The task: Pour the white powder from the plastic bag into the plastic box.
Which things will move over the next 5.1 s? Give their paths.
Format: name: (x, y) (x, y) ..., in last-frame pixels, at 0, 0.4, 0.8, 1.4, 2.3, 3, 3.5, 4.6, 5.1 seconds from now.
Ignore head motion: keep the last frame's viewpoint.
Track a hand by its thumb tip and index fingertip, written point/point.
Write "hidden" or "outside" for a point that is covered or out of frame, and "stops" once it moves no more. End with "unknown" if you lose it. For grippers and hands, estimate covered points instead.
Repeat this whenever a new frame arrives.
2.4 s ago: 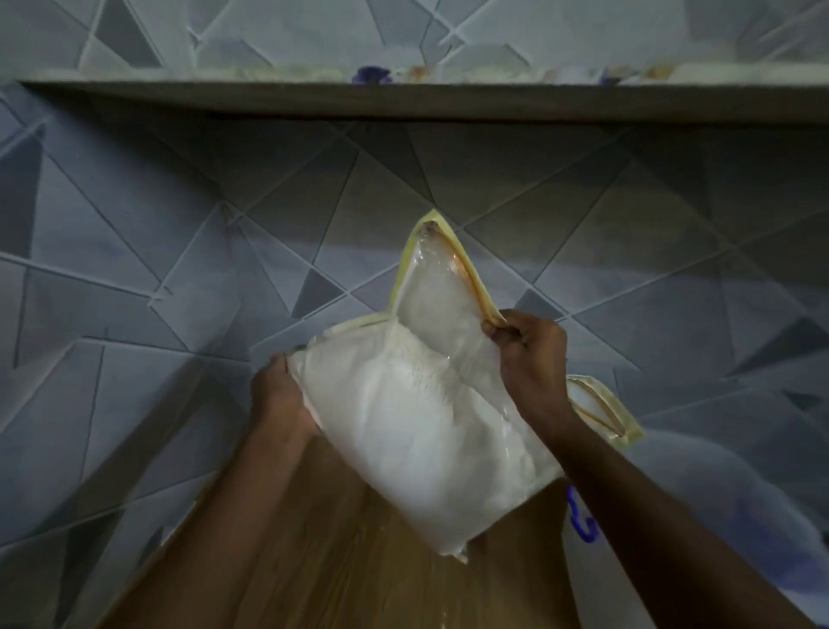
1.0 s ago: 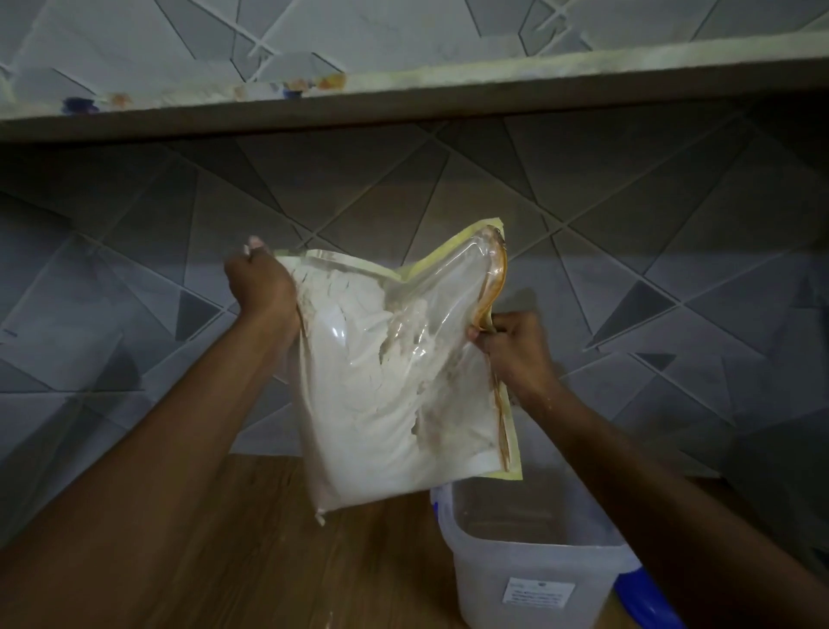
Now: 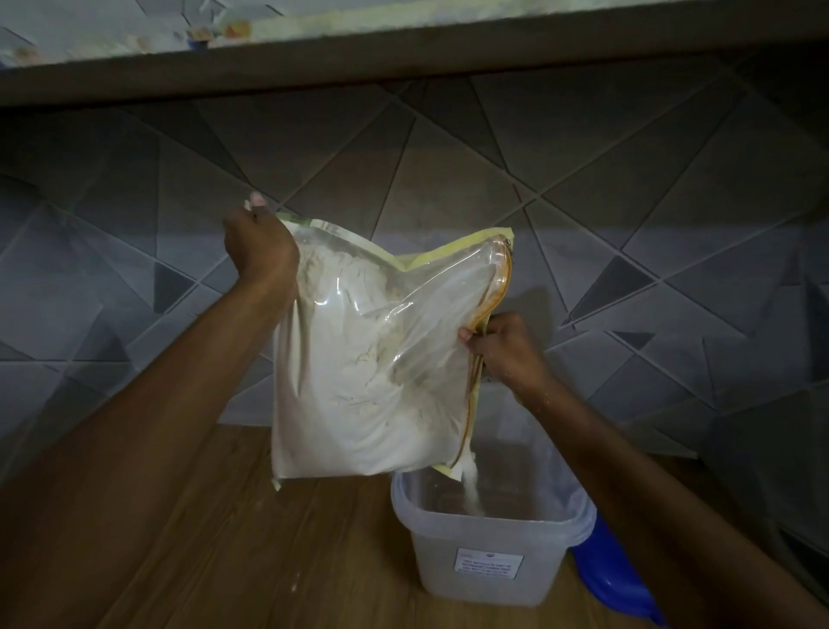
clear plastic zip bag with yellow edges: (383, 357) (393, 360) (400, 360) (411, 357) (423, 361) (434, 361) (445, 364) (428, 375) (431, 363)
left hand: (251, 194)/(252, 212) (277, 189)/(277, 206) (289, 187)/(288, 204) (330, 181)/(329, 198) (381, 187)/(383, 211) (399, 185)/(398, 209) (426, 187)/(429, 219) (388, 246)/(398, 253) (380, 231)/(390, 247)
right hand: (458, 330)/(455, 339) (469, 342)/(469, 348) (474, 344)/(474, 345) (486, 357)/(489, 349) (496, 377)/(502, 369) (503, 383)/(501, 372) (511, 394)/(513, 382) (502, 402)/(506, 407) (512, 401)/(517, 407)

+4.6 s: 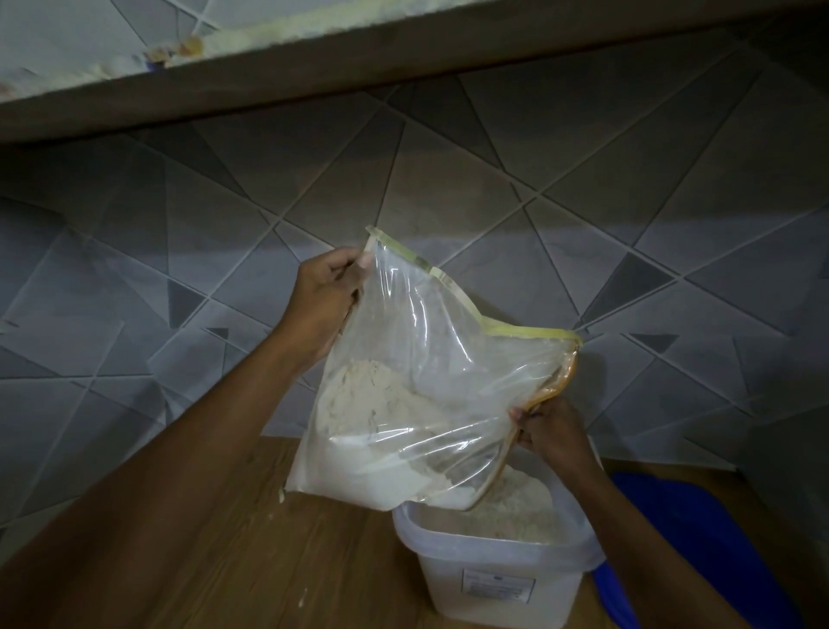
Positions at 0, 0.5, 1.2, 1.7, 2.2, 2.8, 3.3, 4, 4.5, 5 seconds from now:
clear plastic zip bag with yellow edges: (422, 386) (423, 375) (448, 362) (444, 361) (444, 375) (471, 388) (469, 404) (436, 393) (453, 396) (461, 380)
left hand: (370, 256)/(382, 262) (362, 240)/(371, 256) (390, 209)/(395, 220) (387, 216)/(396, 239) (417, 224)/(398, 257) (429, 266)/(416, 284) (411, 292)/(416, 297) (288, 472)/(298, 475) (280, 435)/(282, 429) (283, 404)/(287, 404)
right hand: (507, 413)/(511, 418) (517, 412)/(520, 419) (524, 416)/(523, 410) (549, 422)/(554, 428) (529, 317)/(557, 283) (505, 258)/(517, 275) (460, 247)/(469, 255) (440, 229)/(436, 233) (478, 220)/(476, 229) (485, 203)/(483, 211)

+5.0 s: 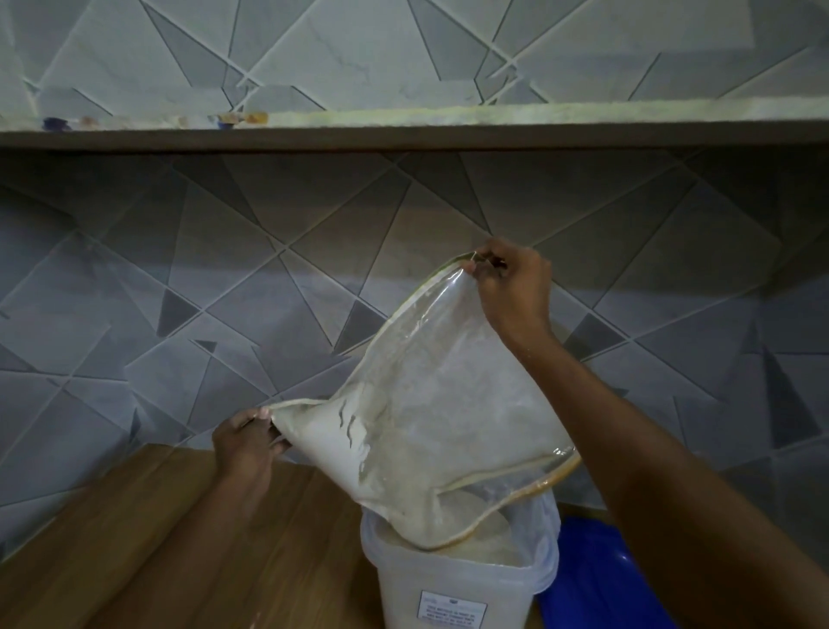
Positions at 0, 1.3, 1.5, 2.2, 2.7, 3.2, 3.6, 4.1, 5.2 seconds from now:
clear plastic zip bag with yellow edges: (438, 409) (465, 398) (466, 400) (471, 388) (485, 385) (482, 367) stops
left hand: (270, 417)/(274, 417) (292, 378)/(298, 379) (289, 377)/(294, 381) (291, 360)/(297, 363) (288, 347)/(297, 353) (290, 327)/(297, 331) (301, 307)/(303, 316) (306, 291)/(309, 301) (299, 296)/(300, 304)
right hand: (471, 261)/(470, 267) (530, 249)/(522, 248) (531, 251)/(526, 250) (550, 236)/(550, 234) (578, 231)/(578, 232) (595, 226)/(598, 229) (615, 233)/(620, 234) (628, 231)/(635, 233) (625, 234)/(628, 239)

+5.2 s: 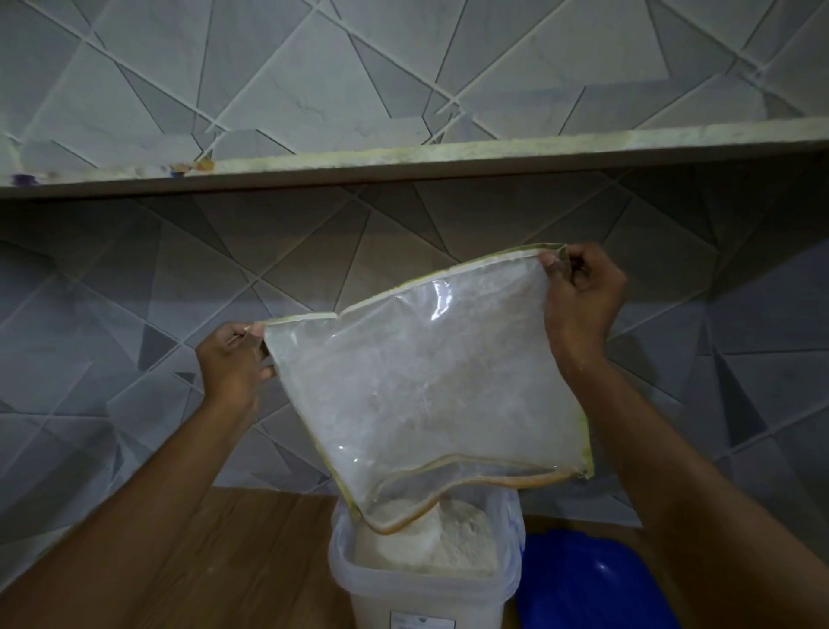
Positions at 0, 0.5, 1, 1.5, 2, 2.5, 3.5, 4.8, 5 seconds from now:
clear plastic zip bag with yellow edges: (434, 383) (434, 373) (435, 373) (428, 367) (448, 365) (442, 373) (436, 372) (436, 364) (436, 359)
left hand: (257, 324)/(257, 332) (258, 324)/(257, 331) (262, 324)/(259, 327) (260, 318)/(259, 320) (270, 318)/(271, 323) (273, 320)/(272, 323) (263, 330)/(261, 331) (251, 322)/(249, 326) (254, 321)/(251, 325)
right hand: (549, 252)/(552, 256) (549, 242)/(552, 248) (537, 246)/(540, 250) (533, 243)/(538, 245) (556, 236)/(560, 237) (545, 240)/(548, 241) (540, 236)/(541, 243) (535, 220)/(536, 225) (539, 209)/(538, 215)

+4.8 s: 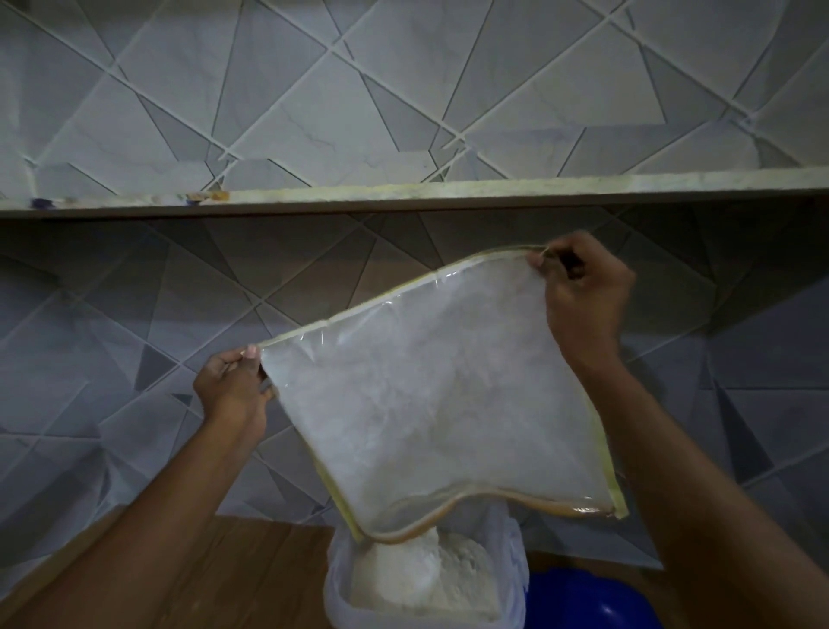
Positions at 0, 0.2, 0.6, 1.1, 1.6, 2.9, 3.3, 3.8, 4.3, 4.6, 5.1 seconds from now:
clear plastic zip bag with yellow edges: (440, 394) (441, 390) (441, 390) (441, 387) (433, 390) (430, 391) (428, 381) (412, 369) (408, 370) (392, 359) (369, 395)
left hand: (256, 347)/(253, 351) (258, 346)/(255, 350) (257, 348)/(253, 350) (257, 348)/(253, 350) (245, 358)/(248, 361) (262, 347)/(259, 347) (273, 348)/(267, 347) (330, 326)/(315, 298) (334, 301)/(325, 316) (321, 300)/(317, 316) (304, 297)/(306, 306)
right hand: (541, 256)/(541, 260) (544, 245)/(543, 251) (537, 245)/(534, 251) (530, 239)/(530, 245) (512, 221)/(511, 225) (515, 234)/(517, 238) (526, 224)/(529, 226) (501, 216)/(508, 216) (459, 270)/(484, 242) (491, 384)/(517, 336) (527, 381)/(524, 383)

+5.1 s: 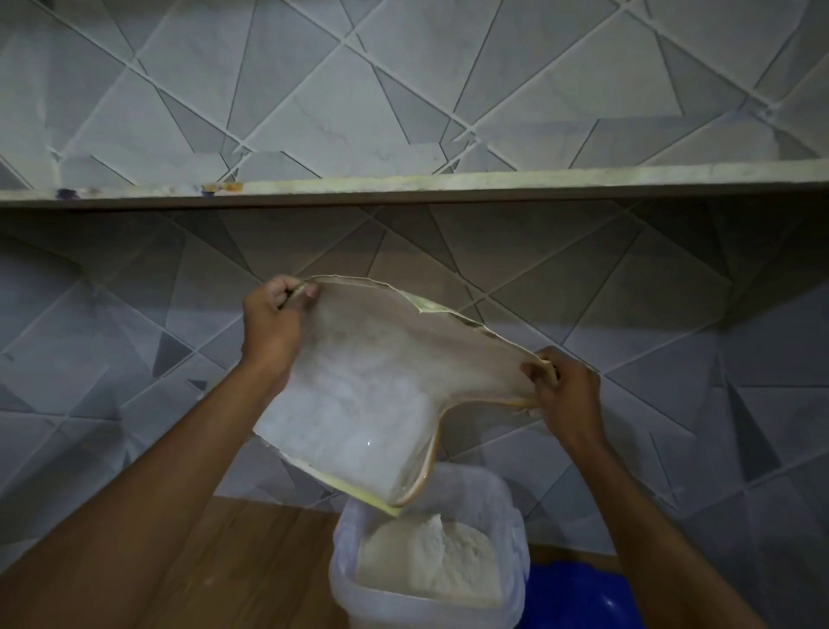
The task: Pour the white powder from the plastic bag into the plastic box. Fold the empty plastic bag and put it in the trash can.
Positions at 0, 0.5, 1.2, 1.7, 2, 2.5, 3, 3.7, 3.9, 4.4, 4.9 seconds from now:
clear plastic zip bag with yellow edges: (376, 383) (312, 412) (176, 496) (172, 550) (205, 563) (212, 597) (206, 597) (209, 608) stops
left hand: (314, 286)/(315, 295) (219, 292)/(224, 311) (133, 396)/(129, 400) (166, 446)/(163, 455) (187, 480)/(186, 482) (188, 594)/(182, 571) (171, 617)/(170, 591) (222, 613)/(231, 596) outside/(284, 617) outside outside
right hand: (532, 374)/(529, 375) (467, 352)/(454, 345) (295, 449)/(299, 445) (270, 536)/(289, 519) (284, 572)/(299, 565) (298, 600)/(320, 591) (294, 616)/(324, 589) (291, 626)/(293, 613) outside outside outside

